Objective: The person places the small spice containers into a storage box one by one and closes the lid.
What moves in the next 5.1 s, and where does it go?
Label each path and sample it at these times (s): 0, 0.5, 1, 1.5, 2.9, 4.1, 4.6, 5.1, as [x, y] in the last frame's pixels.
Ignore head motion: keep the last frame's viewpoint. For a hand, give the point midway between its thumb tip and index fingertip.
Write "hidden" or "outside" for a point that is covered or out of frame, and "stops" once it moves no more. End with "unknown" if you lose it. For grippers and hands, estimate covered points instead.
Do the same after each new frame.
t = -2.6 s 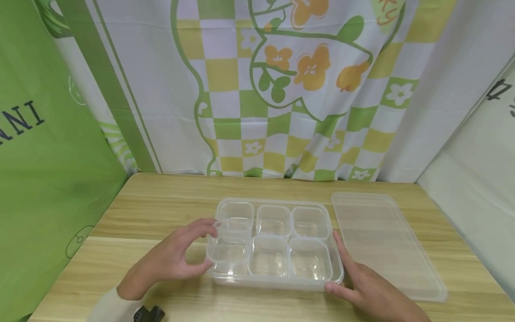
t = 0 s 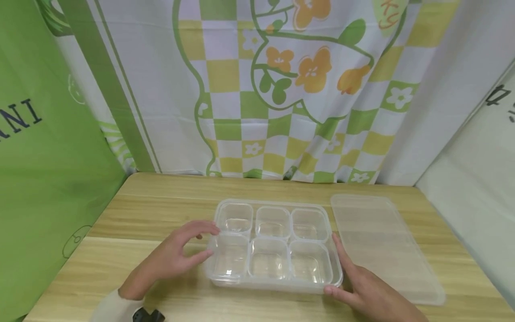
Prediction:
translucent rectangular storage box lid: [383, 244] [383, 244] [383, 244] [383, 244] [366, 216] [338, 200] [307, 195] [292, 190]
left hand: [220, 241] [225, 208] [228, 198] [230, 199] [229, 199] [231, 198] [238, 184] [242, 179]
right hand: [333, 259] [332, 259] [338, 265] [351, 274] [375, 243] [396, 209] [366, 196] [352, 188]

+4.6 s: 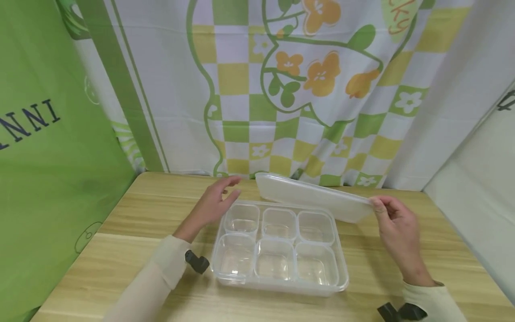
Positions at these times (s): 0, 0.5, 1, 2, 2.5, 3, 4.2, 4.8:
translucent rectangular storage box lid: [314, 197] [298, 192] [293, 188] [291, 188] [287, 187] [288, 181] [283, 178] [279, 215]
left hand: [245, 185] [249, 180] [241, 176] [240, 187] [238, 186] [236, 176] [223, 162] [222, 181]
right hand: [373, 200] [359, 191] [352, 194] [344, 193] [344, 190] [344, 184] [351, 171] [347, 190]

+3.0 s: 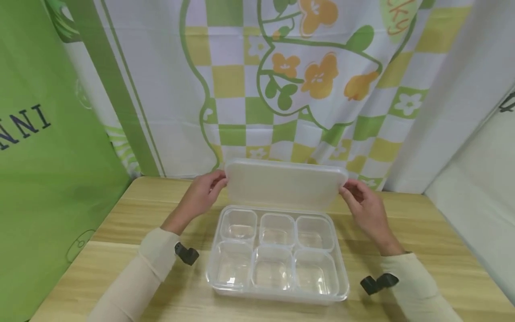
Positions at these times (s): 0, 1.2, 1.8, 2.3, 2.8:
translucent rectangular storage box lid: [286, 185] [280, 183] [276, 220] [280, 242] [279, 246]
left hand: [232, 181] [218, 166] [218, 186] [224, 203] [226, 207]
right hand: [344, 187] [350, 176] [346, 194] [346, 211] [342, 216]

